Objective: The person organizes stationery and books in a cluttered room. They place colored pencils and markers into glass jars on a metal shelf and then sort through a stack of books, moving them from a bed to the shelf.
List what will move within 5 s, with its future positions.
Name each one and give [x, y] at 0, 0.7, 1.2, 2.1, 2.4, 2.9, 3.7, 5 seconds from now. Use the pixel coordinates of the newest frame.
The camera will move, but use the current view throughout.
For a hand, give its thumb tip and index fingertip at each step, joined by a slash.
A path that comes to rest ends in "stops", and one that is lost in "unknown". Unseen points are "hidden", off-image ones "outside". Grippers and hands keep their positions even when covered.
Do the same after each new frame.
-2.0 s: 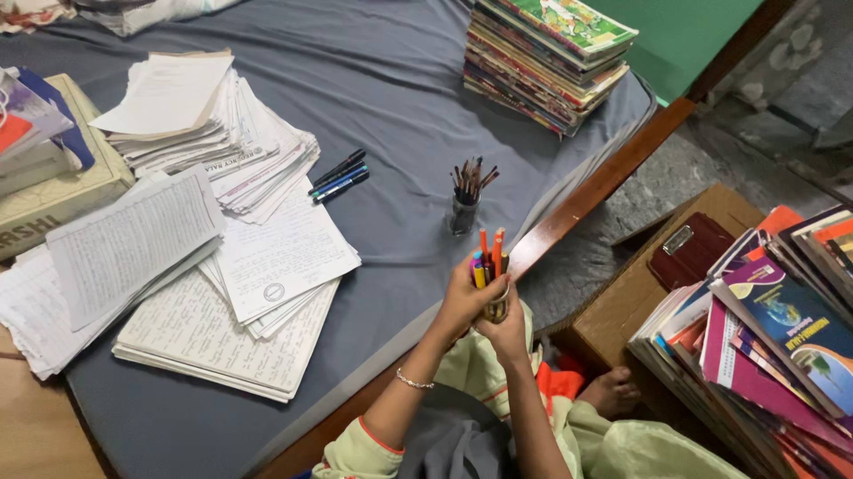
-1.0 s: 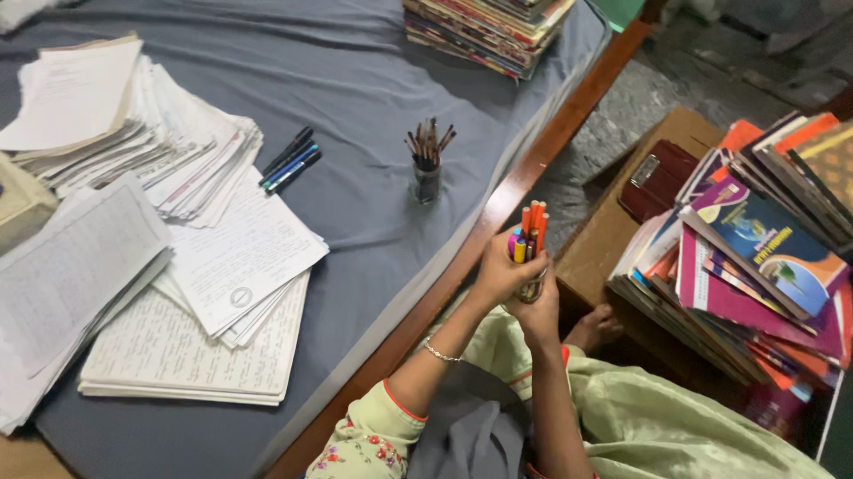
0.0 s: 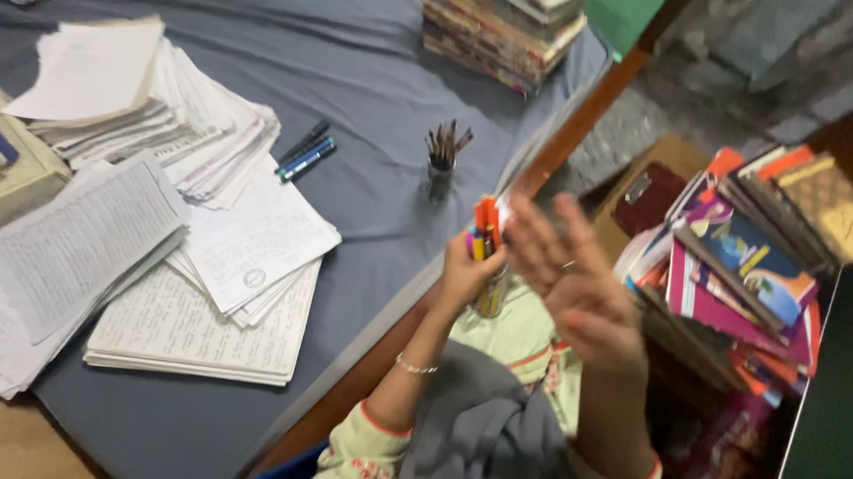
glass jar of colored pens and pencils: [488, 266] [587, 287] outside outside outside outside outside outside
left hand: [504, 248]/[500, 236] [611, 289]/[604, 265] outside outside outside outside outside outside
right hand: [567, 321]/[561, 202] [552, 314]/[580, 283] outside outside outside outside outside outside

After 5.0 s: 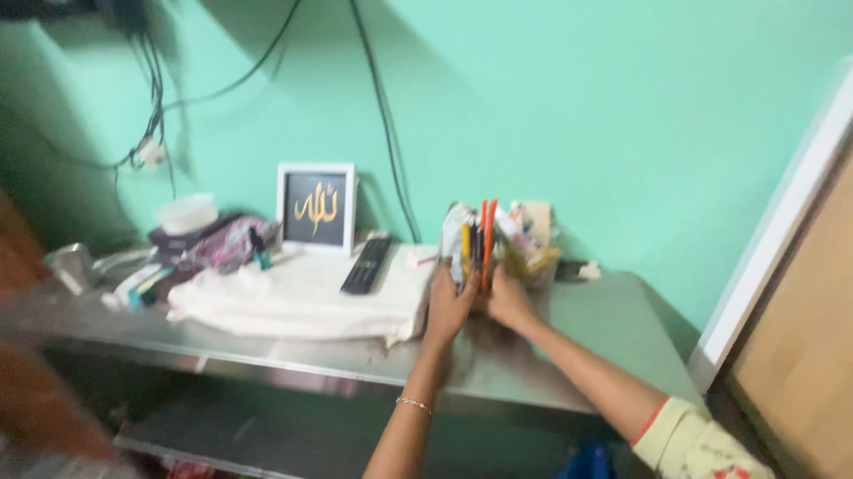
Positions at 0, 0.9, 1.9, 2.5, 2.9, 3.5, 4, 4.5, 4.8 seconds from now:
glass jar of colored pens and pencils: [475, 270] [487, 247] hidden hidden hidden hidden hidden [487, 261] [487, 261]
glass jar of paintbrushes: hidden hidden hidden hidden hidden hidden [502, 334] [575, 251] [574, 244]
left hand: [476, 276]/[452, 257] [493, 258]/[463, 234] outside unknown
right hand: [472, 293]/[492, 275] [495, 282]/[503, 264] outside outside outside outside [509, 340]/[503, 285] [546, 290]/[550, 266] [541, 280]/[546, 254]

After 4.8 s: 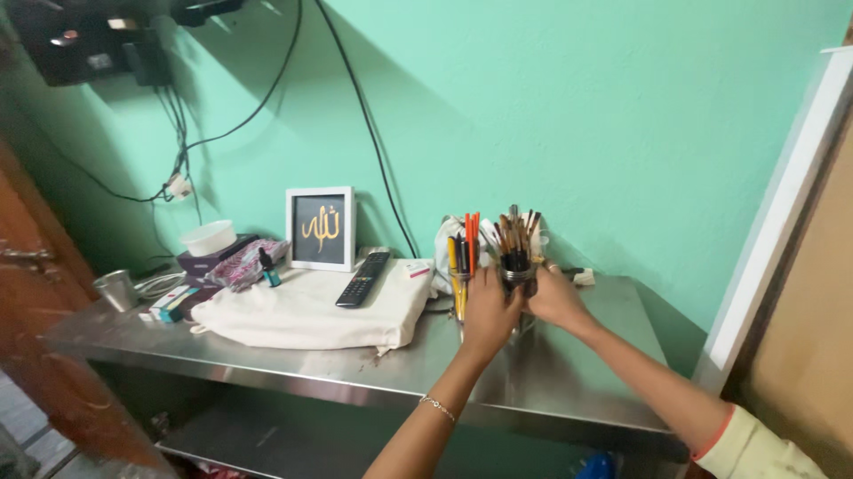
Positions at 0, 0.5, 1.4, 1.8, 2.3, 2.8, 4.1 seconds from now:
glass jar of colored pens and pencils: [462, 279] [462, 279] [477, 272] [469, 282] [469, 287] [468, 278] [537, 297]
glass jar of paintbrushes: [517, 273] [510, 267] [516, 266] [508, 278] [507, 282] [550, 292] [602, 247]
left hand: [518, 289]/[495, 267] [508, 283]/[489, 254] [489, 293]/[449, 254] [467, 305]/[444, 262] [462, 310]/[444, 272] [480, 298]/[453, 270] [547, 323]/[525, 277]
right hand: [513, 297]/[520, 272] [509, 295]/[531, 261] [508, 293]/[539, 255] [506, 303]/[531, 264] [502, 311]/[528, 262] [559, 329]/[554, 298] [598, 282]/[608, 248]

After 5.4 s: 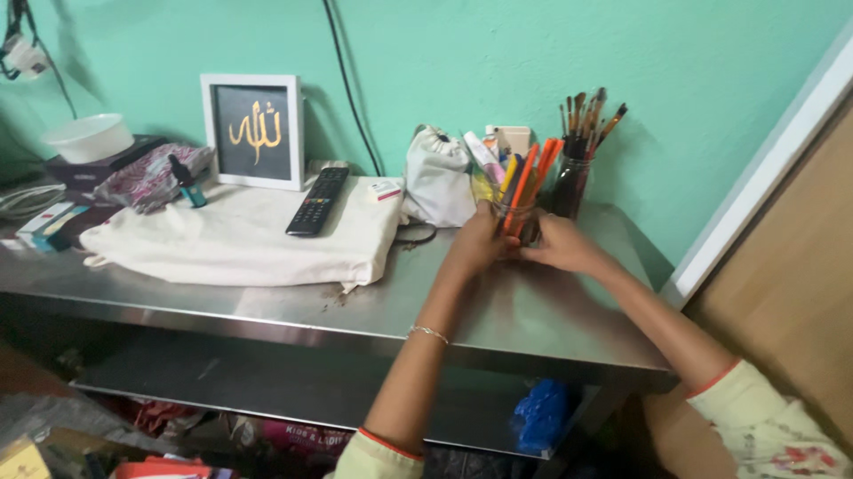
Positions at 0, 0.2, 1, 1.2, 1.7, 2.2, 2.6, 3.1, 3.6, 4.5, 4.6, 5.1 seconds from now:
glass jar of colored pens and pencils: [516, 216] [468, 218] [430, 236] [428, 245] [438, 237] stops
left hand: [516, 242]/[493, 211] [465, 244]/[443, 218] [424, 256]/[391, 214] [423, 267]/[394, 226] [294, 405]/[283, 371] outside outside unknown
right hand: [519, 252]/[519, 213] [471, 256]/[486, 228] [444, 269]/[476, 259] [436, 277]/[461, 276] [287, 372]/[302, 376] outside outside outside unknown

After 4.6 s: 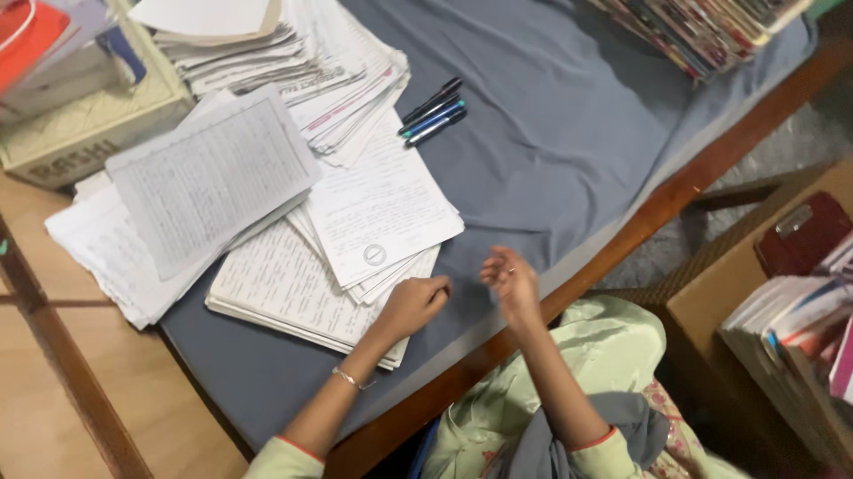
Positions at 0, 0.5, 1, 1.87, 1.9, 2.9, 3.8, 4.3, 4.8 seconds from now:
bunch of black and blue markers: [433, 112] [433, 112] [433, 112] [433, 157] [436, 160] outside hidden outside outside
left hand: [444, 292]/[447, 293] [320, 251]/[307, 234] [275, 300]/[256, 284] [273, 295]/[273, 285] [273, 293]/[273, 283] outside outside outside outside
right hand: [510, 253]/[494, 250] [441, 246]/[428, 249] [428, 207]/[425, 192] [428, 164]/[418, 149] [431, 170]/[421, 153] outside unknown

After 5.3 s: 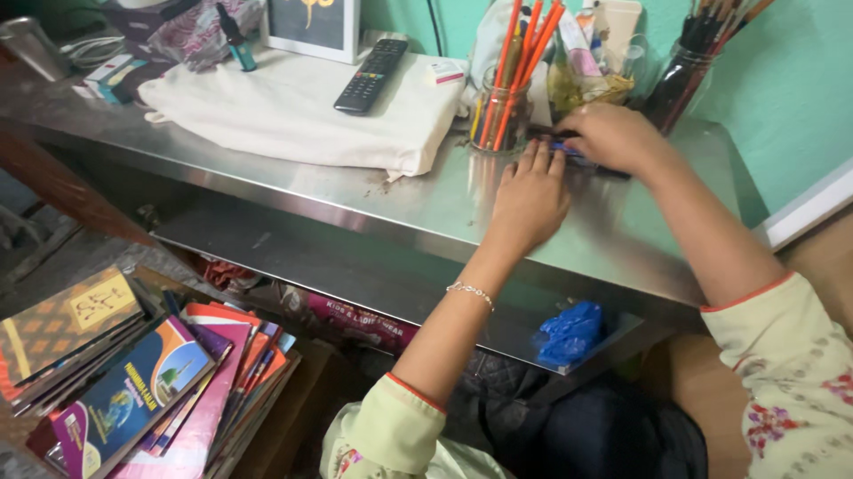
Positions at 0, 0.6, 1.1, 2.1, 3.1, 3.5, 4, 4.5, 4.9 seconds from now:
bunch of black and blue markers: [576, 152] [586, 163] [578, 165] [545, 179] hidden hidden hidden hidden hidden
blue and purple book with globe cover: [131, 395] [131, 395] [131, 395] [131, 395] [131, 395] [90, 348] [89, 366] [186, 396] [326, 325]
left hand: [561, 187]/[555, 147] [573, 186]/[553, 150] [573, 184]/[556, 141] [343, 353]/[360, 329] [126, 398]/[106, 390] [182, 372]/[132, 365] [182, 383]/[142, 373] [256, 392]/[240, 373] [340, 354]/[325, 336]
right hand: [572, 145]/[561, 129] [591, 146]/[581, 138] [573, 163]/[565, 149] [357, 400]/[363, 390] [204, 351]/[209, 345] [186, 337]/[176, 321] [263, 336]/[257, 318] [282, 366]/[270, 368] [378, 314]/[372, 301]

